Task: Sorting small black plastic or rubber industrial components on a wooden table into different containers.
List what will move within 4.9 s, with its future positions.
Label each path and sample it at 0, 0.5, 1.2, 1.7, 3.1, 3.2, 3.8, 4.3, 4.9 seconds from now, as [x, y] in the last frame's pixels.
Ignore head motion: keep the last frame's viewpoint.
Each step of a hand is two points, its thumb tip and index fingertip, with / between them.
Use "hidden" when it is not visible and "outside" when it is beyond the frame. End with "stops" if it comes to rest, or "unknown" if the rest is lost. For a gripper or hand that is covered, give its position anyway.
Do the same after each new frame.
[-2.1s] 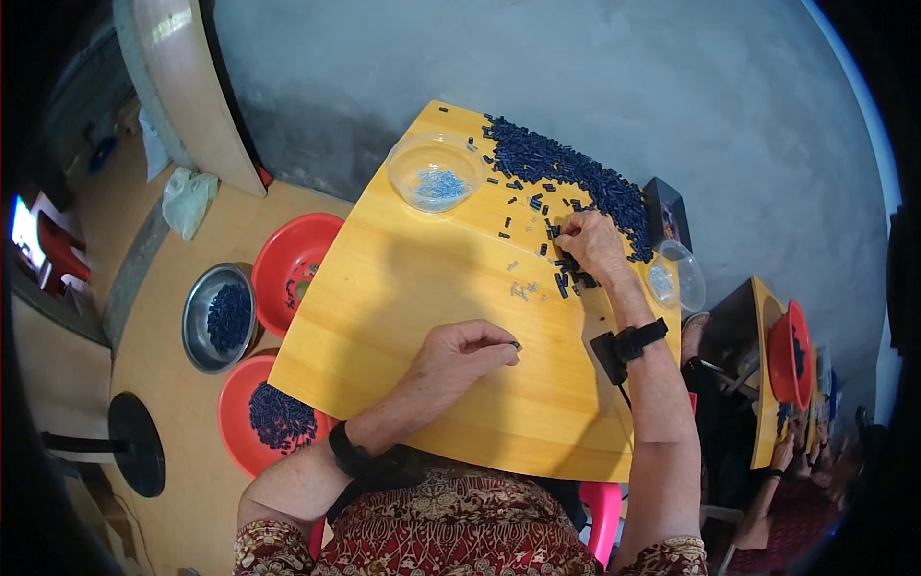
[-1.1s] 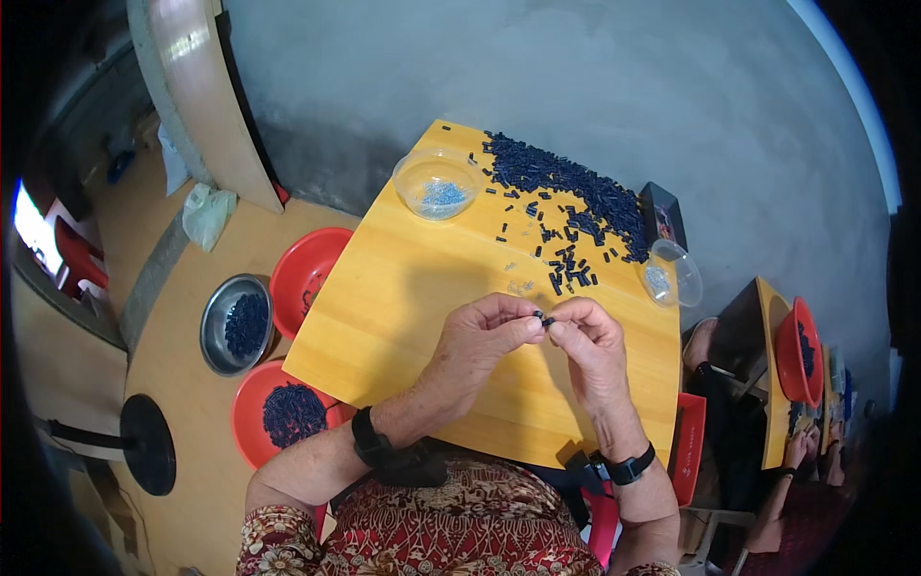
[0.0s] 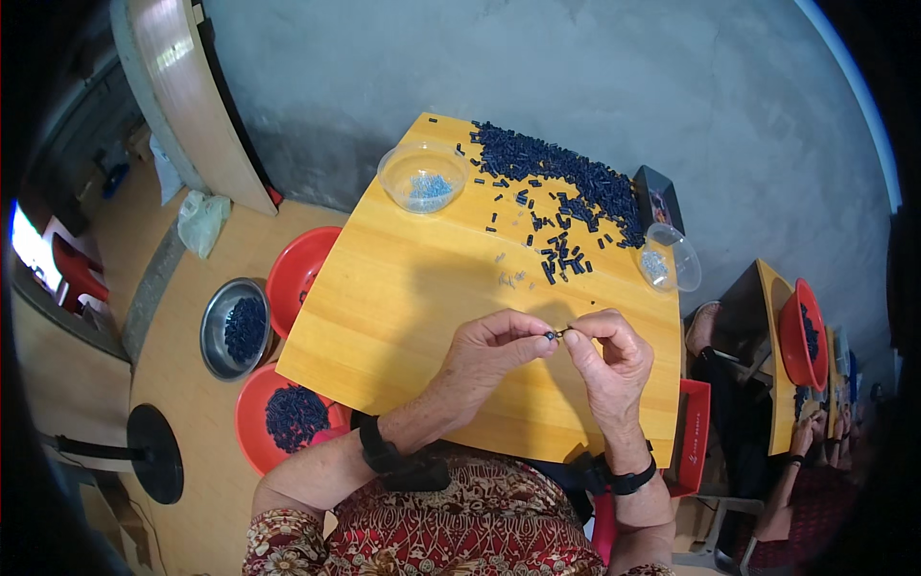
small black plastic mating piece: [563, 333] [560, 335] [562, 338] [562, 339] [555, 347] [555, 346] hidden hidden [549, 346]
left hand: [543, 344]/[547, 333] [543, 348]/[549, 338] [546, 352]/[551, 342] [545, 351]/[550, 344] [539, 340]/[552, 346] [542, 343]/[554, 352] stops
right hand: [567, 338]/[574, 334] [564, 341]/[571, 336] [565, 347]/[574, 339] [565, 348]/[573, 340] [545, 361]/[565, 340] [544, 361]/[563, 341] [557, 354]/[560, 349] [543, 362]/[554, 335] [546, 364]/[560, 338]

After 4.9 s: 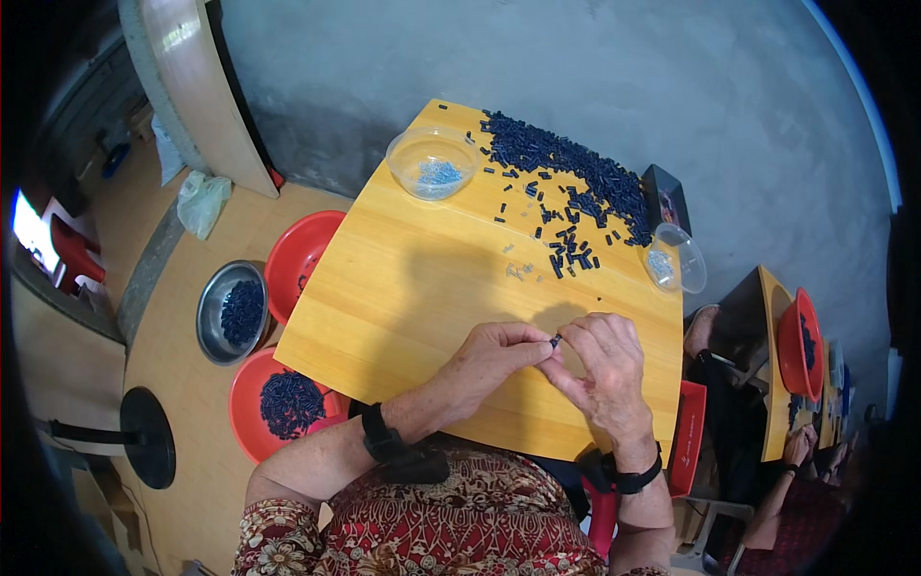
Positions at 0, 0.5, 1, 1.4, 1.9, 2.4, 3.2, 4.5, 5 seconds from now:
small black plastic clip piece: hidden hidden hidden hidden hidden hidden hidden [595, 263] [584, 279]
left hand: [548, 346]/[558, 353] [547, 351]/[557, 355] [544, 343]/[555, 347] [546, 339]/[557, 347] [545, 357]/[548, 360] [548, 360]/[552, 365] [541, 340]/[546, 341] [258, 382]/[262, 381] [230, 304]/[236, 296]
right hand: [551, 359]/[567, 333] [566, 351]/[569, 342] [553, 361]/[569, 331] [557, 358]/[569, 337] [552, 362]/[565, 351] [553, 361]/[567, 365] [541, 357]/[556, 339] [607, 268]/[607, 257] [603, 273]/[604, 272]

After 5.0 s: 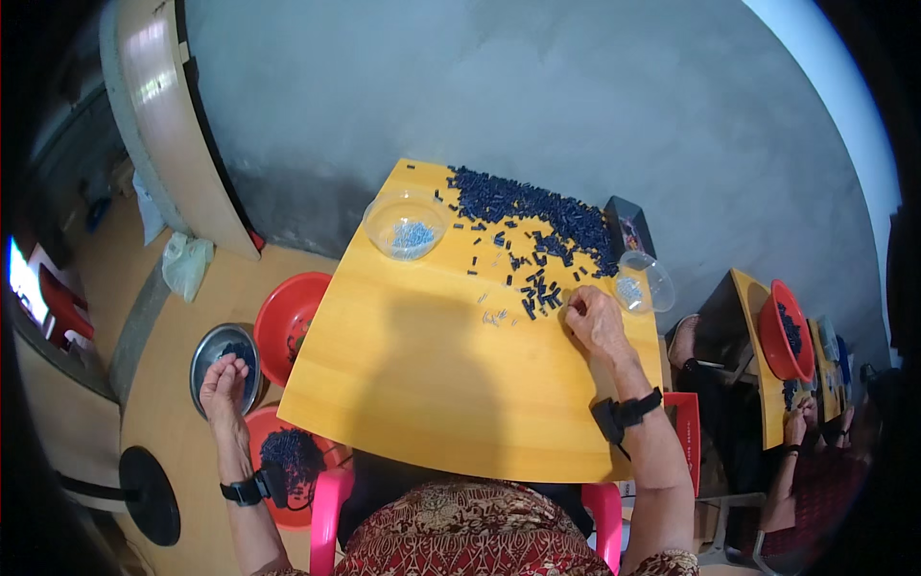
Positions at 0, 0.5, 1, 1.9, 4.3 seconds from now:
small black plastic clip piece: [553, 316] [532, 346] [520, 349] hidden [521, 375]
left hand: [228, 367]/[232, 360] [488, 356]/[494, 345] [512, 349]/[518, 341] [509, 361]/[517, 359] [515, 385]/[517, 376]
right hand: [573, 307]/[574, 305] [538, 355]/[542, 340] [531, 363]/[536, 349] [520, 369]/[525, 355] [541, 355]/[540, 357]

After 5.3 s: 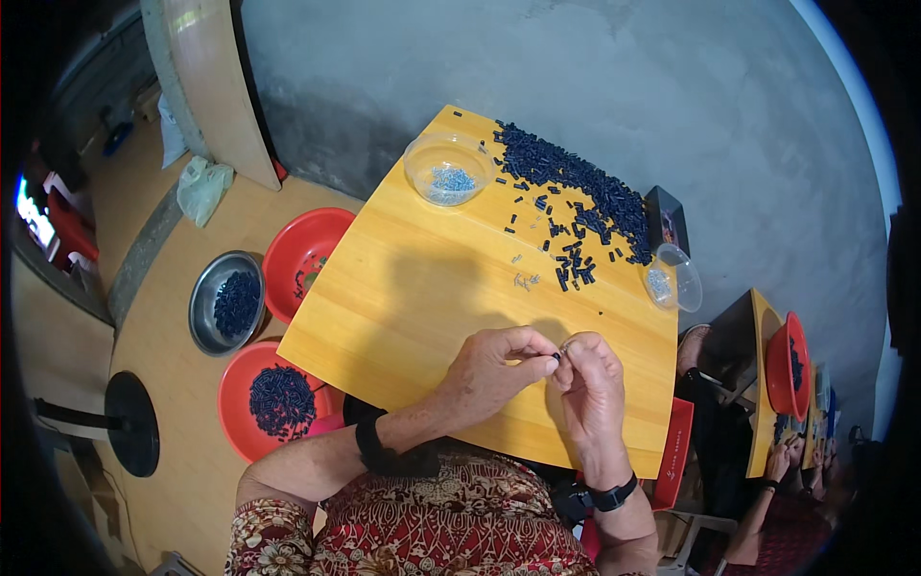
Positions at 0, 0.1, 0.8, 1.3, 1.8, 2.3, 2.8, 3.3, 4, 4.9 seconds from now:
small black plastic clip piece: [555, 356] [555, 354] [550, 353] [549, 353] [544, 348] hidden hidden hidden [517, 321] [556, 299]
left hand: [550, 365]/[552, 358] [549, 363]/[549, 356] [547, 364]/[546, 358] [540, 359]/[542, 352] [538, 353]/[542, 353] [537, 359]/[541, 362] [536, 361]/[541, 366] [531, 355]/[537, 356] [512, 328]/[517, 327] [556, 309]/[555, 300]
right hand: [576, 345]/[573, 349] [570, 346]/[568, 348] [560, 354]/[562, 353] [556, 362]/[563, 352] [541, 362]/[554, 350] [542, 367]/[554, 359] [537, 368]/[553, 362] [535, 361]/[550, 361] [575, 226]/[573, 222] [579, 308]/[579, 297]

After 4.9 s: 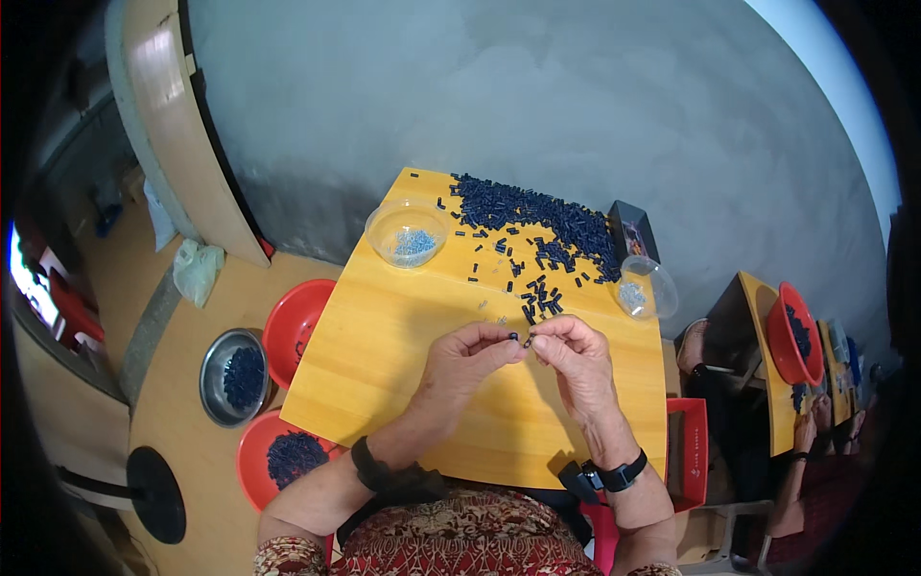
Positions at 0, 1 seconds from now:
small black plastic clip piece: [514, 337] [542, 368]
small black plastic mating piece: [528, 341] [553, 358]
left hand: [513, 346]/[514, 338] [537, 379]/[540, 371]
right hand: [537, 341]/[536, 331] [559, 358]/[561, 350]

